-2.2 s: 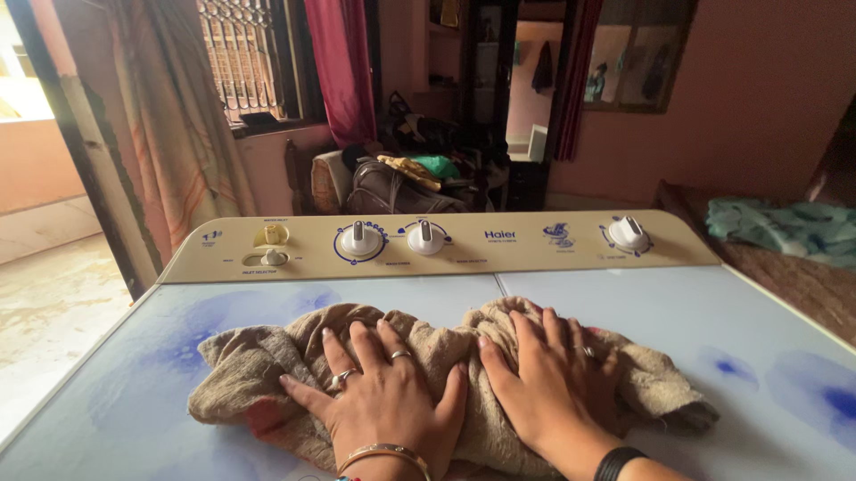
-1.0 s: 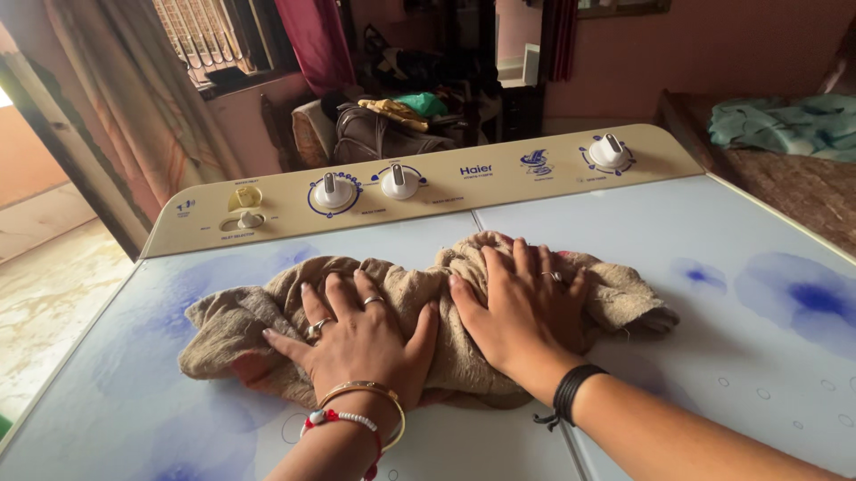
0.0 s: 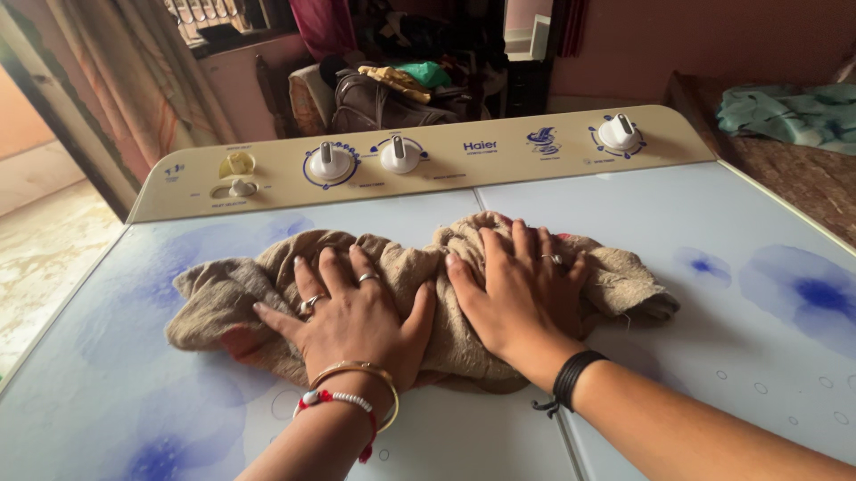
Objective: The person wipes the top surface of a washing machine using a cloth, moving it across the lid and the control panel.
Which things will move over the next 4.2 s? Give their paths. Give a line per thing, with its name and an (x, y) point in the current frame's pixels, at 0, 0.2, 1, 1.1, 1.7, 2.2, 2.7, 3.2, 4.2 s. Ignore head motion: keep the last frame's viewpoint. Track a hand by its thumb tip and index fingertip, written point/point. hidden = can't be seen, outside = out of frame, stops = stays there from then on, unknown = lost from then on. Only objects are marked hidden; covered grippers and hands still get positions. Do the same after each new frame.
beige cleaning cloth: (425, 301) (424, 299) (425, 303) (425, 302) (334, 261) (333, 272) (175, 332) (121, 422) (198, 275)
left hand: (427, 286)/(346, 242) (427, 285)/(347, 240) (430, 288)/(346, 231) (429, 288)/(345, 230) (337, 256)/(284, 211) (342, 276)/(303, 235) (165, 346)/(125, 314) (124, 454)/(54, 383) (165, 288)/(151, 267)
right hand: (453, 264)/(486, 229) (454, 266)/(485, 238) (449, 269)/(481, 233) (448, 272)/(481, 234) (337, 248)/(363, 213) (338, 280)/(364, 234) (154, 356)/(182, 286) (110, 473)/(125, 367) (164, 267)/(196, 220)

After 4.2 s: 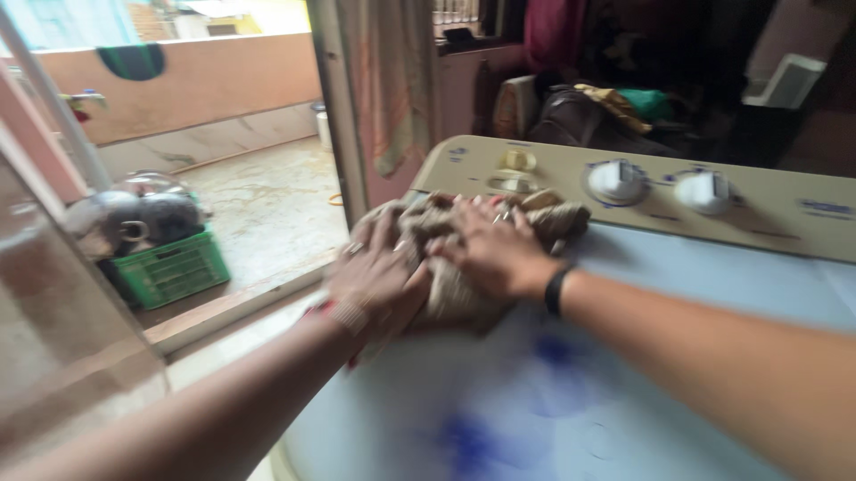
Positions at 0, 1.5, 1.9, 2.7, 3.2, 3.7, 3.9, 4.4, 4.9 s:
beige cleaning cloth: (448, 261) (726, 325) (737, 324) (732, 308) (738, 295) (728, 322) (726, 341) (708, 333) outside
left hand: (424, 266)/(405, 240) (802, 360)/(748, 293) (818, 358)/(753, 304) (820, 338)/(760, 284) (835, 326)/(757, 287) (815, 366)/(732, 297) (791, 379)/(723, 295) (793, 372)/(731, 288) outside
right hand: (430, 246)/(453, 204) (805, 344)/(825, 280) (799, 333)/(824, 293) (793, 309)/(811, 296) (787, 293)/(820, 299) (795, 330)/(803, 274) (777, 350)/(780, 268) (785, 334)/(796, 272) outside

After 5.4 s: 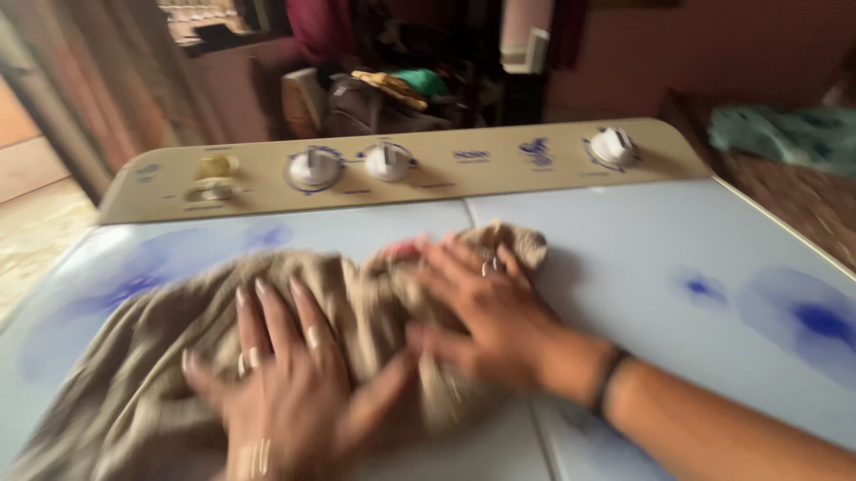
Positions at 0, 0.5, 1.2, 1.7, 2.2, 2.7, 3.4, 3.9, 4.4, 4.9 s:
beige cleaning cloth: (321, 354) (515, 269) (577, 244) (537, 241) (579, 263) (644, 265) (688, 313) (755, 396) (654, 421) (548, 330)
left hand: (412, 356)/(309, 270) (552, 291)/(469, 223) (627, 262)/(558, 201) (587, 267)/(520, 196) (637, 295)/(559, 221) (723, 293)/(633, 238) (768, 333)/(672, 266) (775, 477)/(746, 399) (680, 473)/(650, 410) (584, 369)/(503, 305)
right hand: (419, 345)/(417, 275) (569, 265)/(577, 221) (611, 251)/(623, 204) (582, 252)/(597, 198) (609, 272)/(611, 203) (662, 268)/(648, 207) (715, 309)/(675, 240) (781, 424)/(745, 347) (704, 437)/(655, 348) (571, 334)/(563, 257)

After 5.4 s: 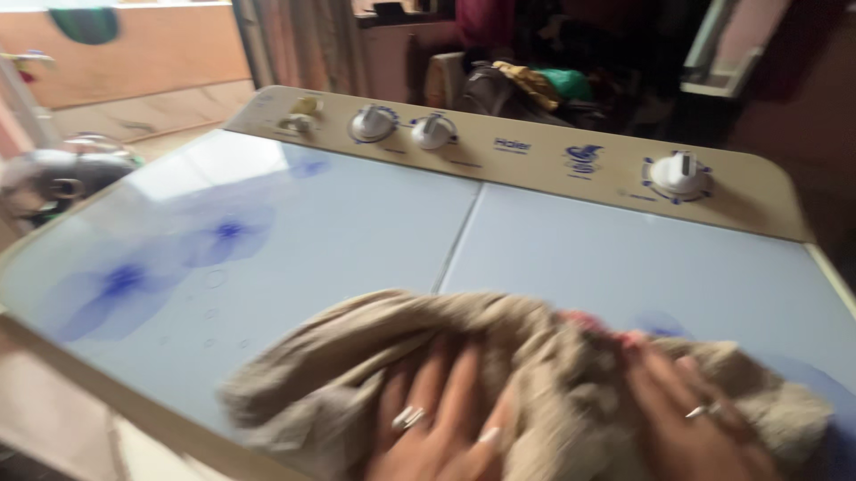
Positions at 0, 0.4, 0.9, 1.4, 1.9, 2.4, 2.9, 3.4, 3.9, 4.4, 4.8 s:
beige cleaning cloth: (519, 394) (413, 267) (386, 341) (229, 335) (248, 234) (292, 140) (297, 134) (291, 130) (299, 138) (305, 129) (304, 130)
left hand: (506, 437)/(511, 379) (416, 284)/(377, 214) (394, 392)/(348, 279) (245, 365)/(186, 271) (253, 243)/(248, 182) (282, 157)/(291, 110) (289, 154)/(294, 124) (284, 148)/(281, 129) (289, 150)/(285, 128) (291, 140)/(292, 112) (292, 139)/(294, 113)
right hand: (644, 407)/(630, 337) (429, 268)/(480, 214) (432, 367)/(465, 251) (260, 367)/(264, 286) (242, 247)/(292, 195) (281, 163)/(307, 102) (293, 158)/(300, 87) (288, 152)/(312, 95) (291, 151)/(323, 105) (293, 142)/(320, 94) (292, 144)/(321, 88)

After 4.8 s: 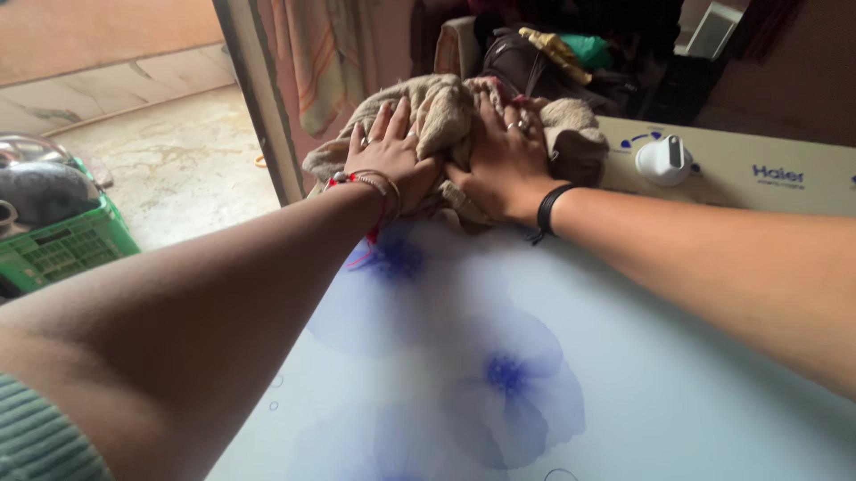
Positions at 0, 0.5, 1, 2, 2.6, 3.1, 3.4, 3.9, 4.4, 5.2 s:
beige cleaning cloth: (449, 150) (479, 271) (465, 308) (475, 293) (445, 240) (459, 256) (463, 224) (464, 219) (475, 236) (453, 185)
left hand: (434, 165)/(417, 123) (479, 290)/(456, 230) (464, 325)/(438, 259) (377, 226)/(334, 225) (415, 159)/(418, 156) (431, 171)/(441, 153) (409, 118)/(425, 108) (456, 151)/(452, 137) (444, 174)/(450, 170) (401, 164)/(400, 108)
right hand: (441, 174)/(479, 89) (504, 298)/(531, 210) (492, 339)/(508, 230) (508, 198)/(530, 167) (445, 157)/(441, 150) (461, 180)/(455, 171) (495, 120)/(494, 108) (464, 143)/(468, 128) (478, 165)/(476, 152) (416, 148)/(423, 113)

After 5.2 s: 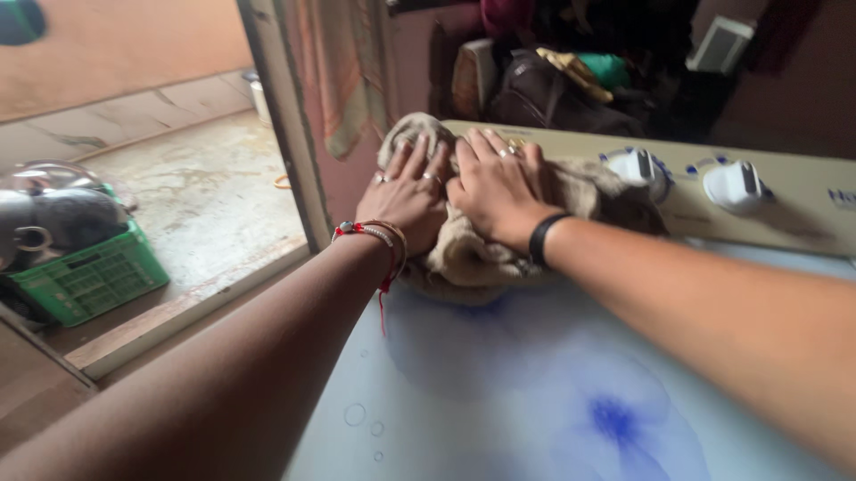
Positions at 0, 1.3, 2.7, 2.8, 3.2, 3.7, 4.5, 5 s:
beige cleaning cloth: (495, 214) (660, 264) (743, 327) (769, 365) (664, 235) (651, 218) (791, 314) outside
left hand: (443, 195)/(441, 140) (660, 261)/(607, 174) (745, 304)/(679, 244) (780, 331)/(698, 265) (641, 204)/(588, 137) (626, 200)/(584, 123) (846, 299)/(755, 215) outside
right hand: (458, 179)/(463, 144) (652, 233)/(690, 148) (753, 252)/(807, 205) (754, 277)/(791, 221) (713, 207)/(732, 158) (727, 203)/(746, 135) (793, 254)/(820, 215) outside

